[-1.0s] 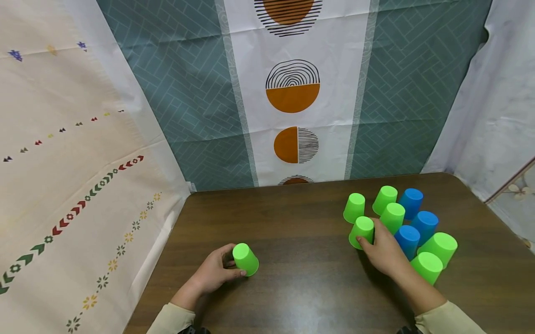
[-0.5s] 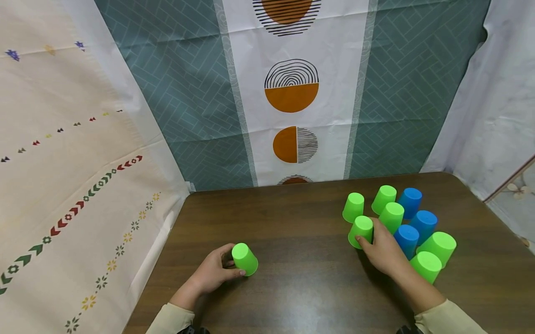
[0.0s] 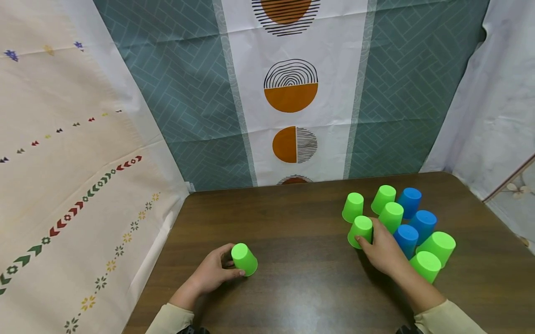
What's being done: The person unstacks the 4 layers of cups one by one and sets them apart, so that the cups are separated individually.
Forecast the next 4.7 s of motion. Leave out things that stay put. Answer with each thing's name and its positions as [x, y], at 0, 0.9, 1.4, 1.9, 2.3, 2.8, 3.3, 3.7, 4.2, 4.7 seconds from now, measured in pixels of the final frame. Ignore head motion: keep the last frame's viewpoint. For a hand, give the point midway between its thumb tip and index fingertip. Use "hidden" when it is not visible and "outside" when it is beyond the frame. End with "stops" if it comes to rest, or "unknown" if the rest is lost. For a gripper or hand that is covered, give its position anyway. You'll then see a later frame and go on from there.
green plastic cup: [243, 259] [250, 248] [284, 237] [314, 231] [333, 230] [339, 233] stops
left hand: [242, 263] [249, 251] [282, 241] [312, 236] [331, 234] [337, 237] stops

